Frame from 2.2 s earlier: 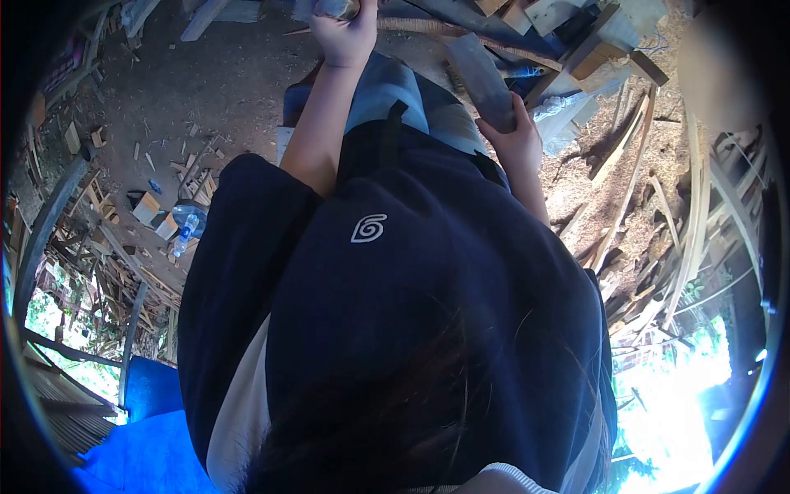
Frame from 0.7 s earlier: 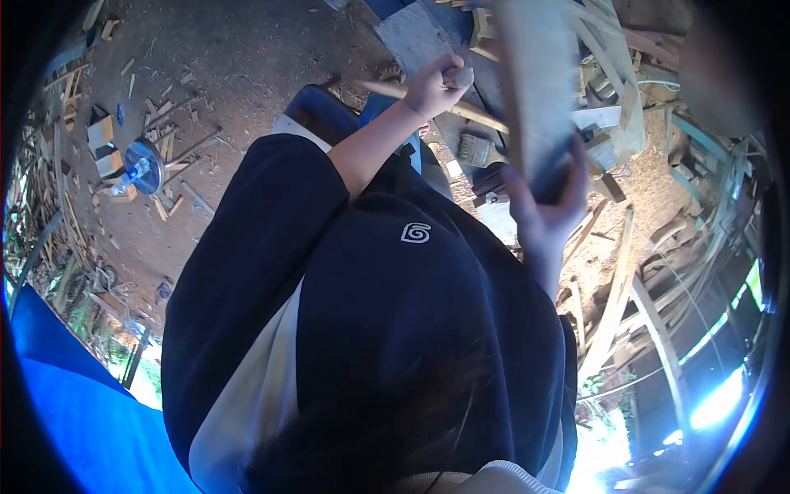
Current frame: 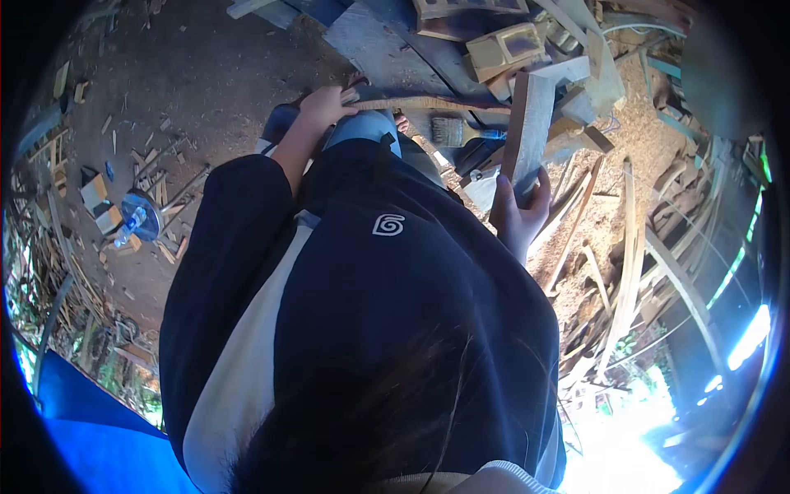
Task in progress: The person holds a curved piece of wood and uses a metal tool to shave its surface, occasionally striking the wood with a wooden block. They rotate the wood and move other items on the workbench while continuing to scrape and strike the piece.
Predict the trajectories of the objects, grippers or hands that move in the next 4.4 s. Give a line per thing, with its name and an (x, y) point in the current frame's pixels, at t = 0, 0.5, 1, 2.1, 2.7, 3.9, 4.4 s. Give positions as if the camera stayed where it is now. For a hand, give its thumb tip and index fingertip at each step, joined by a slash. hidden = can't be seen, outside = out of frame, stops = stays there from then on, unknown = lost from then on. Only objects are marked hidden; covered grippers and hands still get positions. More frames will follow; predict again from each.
rectangular wooden block: (526, 142) (510, 156) (507, 156) (499, 181) (509, 205) (555, 234) (563, 238)
wooden-handled metal chisel: (351, 90) (337, 49) (337, 17) (407, 67) (537, 168) (559, 173) (560, 176)
left hand: (355, 110)/(342, 90) (341, 60)/(333, 35) (352, 17)/outside (414, 75)/(408, 57) (523, 171)/(544, 164) (552, 175)/(559, 163) (553, 178)/(560, 171)
right hand: (500, 177)/(533, 167) (491, 181)/(514, 179) (489, 177)/(507, 174) (479, 199)/(502, 206) (490, 213)/(510, 221) (539, 240)/(539, 240) (551, 251)/(546, 244)

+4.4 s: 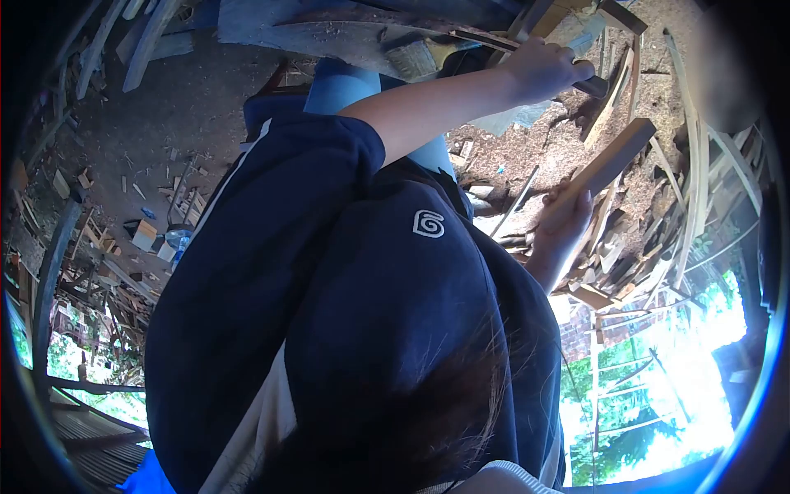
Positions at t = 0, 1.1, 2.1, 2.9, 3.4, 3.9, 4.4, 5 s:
rectangular wooden block: (601, 170) (671, 168) (692, 175) (602, 99) (627, 141) (576, 148) (550, 124) (545, 124)
wooden-handled metal chisel: (580, 80) (581, 56) (571, 45) (565, 43) (558, 53) (539, 104) (436, 37) (445, 38)
long curved piece of wood: (426, 26) (426, 26) (426, 26) (426, 26) (426, 26) (426, 26) (426, 26) (469, 41)
left hand: (571, 84)/(579, 73) (579, 71)/(572, 49) (570, 61)/(558, 38) (563, 58)/(552, 36) (553, 62)/(546, 41) (532, 108)/(538, 91) (431, 50)/(444, 28) (431, 41)/(442, 29)
right hand: (585, 192)/(581, 178) (655, 166)/(639, 158) (667, 163)/(654, 147) (619, 131)/(610, 131) (631, 158)/(611, 162) (579, 169)/(570, 173) (549, 150)/(554, 144) (540, 151)/(546, 148)

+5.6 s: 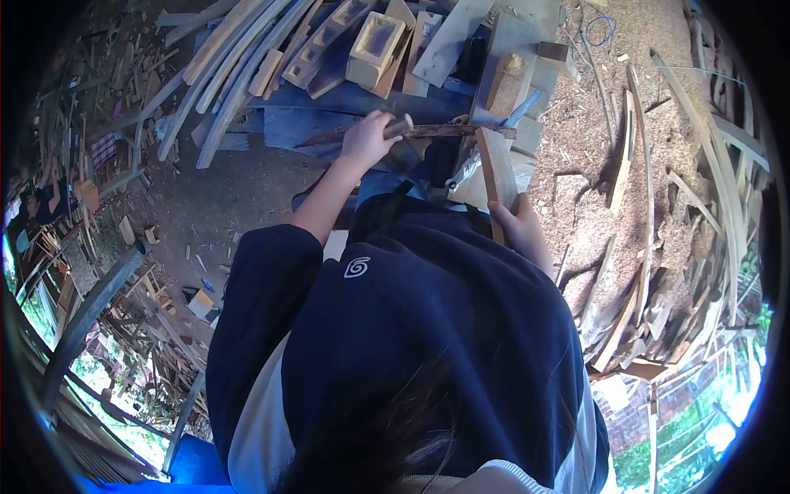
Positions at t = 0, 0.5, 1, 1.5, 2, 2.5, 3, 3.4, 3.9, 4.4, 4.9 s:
rectangular wooden block: (499, 180) (500, 179) (497, 177) (495, 174) (493, 176) (486, 175) (484, 170) (484, 178) (478, 190) (485, 177) (487, 183)
wooden-handled metal chisel: (394, 127) (367, 136) (330, 135) (347, 134) (343, 137) (376, 118) (366, 117) (363, 124) (385, 126) (374, 126) (348, 125)
long curved piece of wood: (416, 131) (402, 133) (365, 118) (378, 121) (371, 115) (380, 107) (391, 102) (397, 107) (408, 130) (399, 135) (383, 137)
left hand: (396, 140)/(392, 125) (371, 143)/(364, 126) (337, 140)/(324, 128) (356, 141)/(340, 133) (357, 143)/(339, 136) (382, 122)/(369, 115) (369, 120)/(363, 108) (370, 126)/(361, 114) (382, 130)/(385, 117) (377, 135)/(372, 119) (347, 137)/(346, 121)
right hand: (491, 203)/(510, 206) (493, 202)/(512, 203) (492, 201)/(513, 198) (488, 198)/(511, 196) (486, 202)/(509, 199) (481, 203)/(506, 199) (478, 198)/(507, 191) (483, 205)/(508, 200) (484, 224)/(505, 210) (485, 208)/(508, 197) (491, 217)/(511, 206)

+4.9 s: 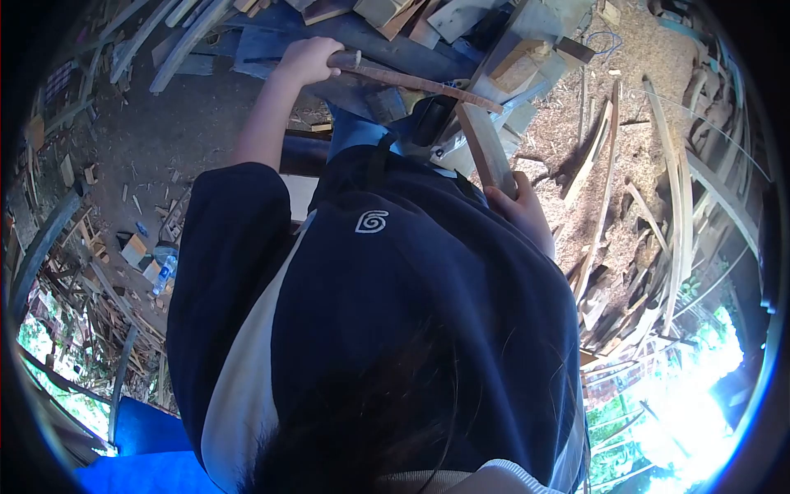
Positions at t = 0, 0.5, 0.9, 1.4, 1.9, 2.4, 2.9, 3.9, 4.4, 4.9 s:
rectangular wooden block: (486, 153) (476, 134) (444, 103) (442, 105) (442, 107) (441, 107) (440, 109) (454, 104) (465, 110) (486, 126)
wooden-handled metal chisel: (341, 59) (335, 65) (327, 63) (285, 54) (310, 39) (304, 36) (343, 27) (291, 49) (351, 73) (317, 86)
long curved piece of wood: (393, 78) (386, 75) (385, 73) (385, 73) (385, 73) (385, 73) (385, 73) (385, 73) (388, 79) (372, 79)
left hand: (337, 72)/(339, 55) (342, 71)/(339, 52) (344, 68)/(325, 54) (312, 42)/(309, 47) (346, 33)/(336, 38) (334, 25)/(323, 36) (367, 18)/(346, 34) (312, 32)/(303, 39) (355, 86)/(349, 62) (321, 95)/(318, 77)
right hand: (487, 189)/(502, 181) (471, 167)/(495, 154) (447, 146)/(470, 98) (444, 147)/(456, 99) (440, 150)/(456, 103) (439, 150)/(456, 103) (439, 152)/(455, 105) (449, 142)/(469, 101) (459, 143)/(484, 105) (476, 163)/(502, 123)

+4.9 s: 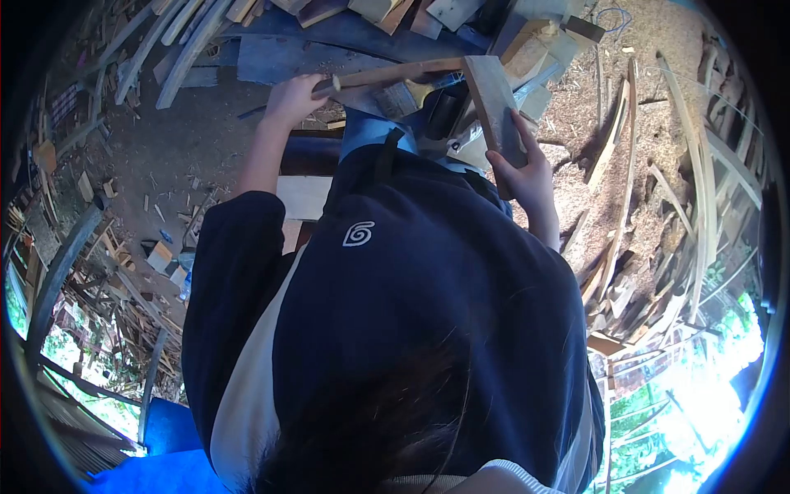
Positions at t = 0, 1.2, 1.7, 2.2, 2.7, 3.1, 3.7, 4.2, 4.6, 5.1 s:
rectangular wooden block: (497, 116) (449, 98) (431, 86) (431, 89) (427, 92) (266, 114) (186, 164) (499, 42) (483, 98) (432, 98)
wooden-handled metal chisel: (322, 88) (278, 64) (244, 75) (268, 59) (291, 63) (293, 72) (297, 87) (270, 62) (242, 62) (281, 29)
long curved piece of wood: (377, 75) (364, 61) stops
left hand: (326, 96)/(322, 79) (299, 53)/(285, 54) (250, 51)/(250, 59) (279, 34)/(283, 54) (306, 44)/(301, 54) (322, 54)/(315, 60) (310, 56)/(308, 66) (284, 40)/(280, 54) (253, 41)/(251, 51) (303, 20)/(296, 27)
right hand: (489, 156)/(514, 111) (446, 138)/(467, 91) (434, 127)/(447, 80) (432, 131)/(446, 83) (428, 132)/(446, 84) (368, 168)/(334, 82) (289, 173)/(226, 122) (480, 98)/(516, 36) (474, 144)/(501, 92) (433, 143)/(440, 94)

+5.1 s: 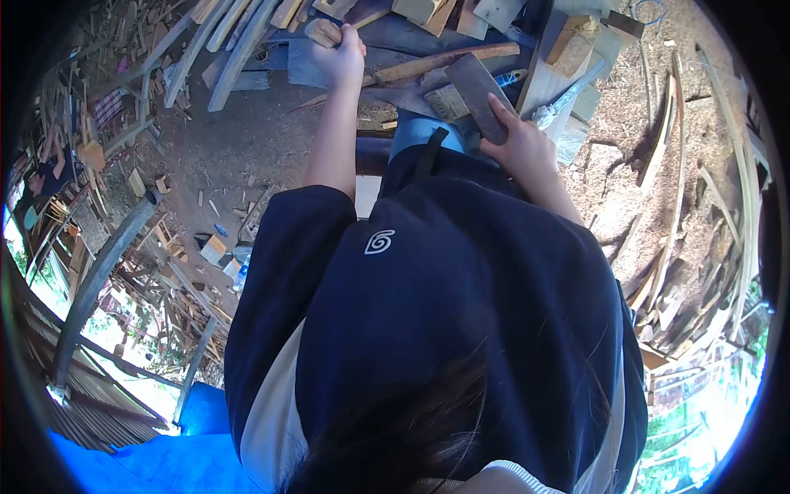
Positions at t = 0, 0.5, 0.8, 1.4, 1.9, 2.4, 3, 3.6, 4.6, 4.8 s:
rectangular wooden block: (483, 100) (476, 97) (469, 91) (443, 87) (391, 74) (385, 72) (381, 72) stops
wooden-handled metal chisel: (327, 35) (389, 19) (398, 18) (343, 50) (306, 39) (373, 2) (302, 53) (325, 54) (269, 109) (275, 101)
left hand: (348, 26)/(342, 32) (406, 26)/(400, 24) (416, 34)/(411, 32) (367, 41)/(357, 44) (322, 29)/(315, 33) (386, 8)/outside (318, 51)/(303, 54) (344, 57)/(341, 66) (279, 112)/(267, 111) (285, 97)/(274, 100)
right hand: (486, 146)/(491, 96) (478, 142)/(489, 95) (471, 136)/(482, 89) (449, 132)/(448, 80) (409, 117)/(400, 66) (401, 117)/(395, 65) (391, 119)/(395, 67) (385, 123)/(394, 68) (388, 121)/(396, 69) (385, 117)/(397, 66)

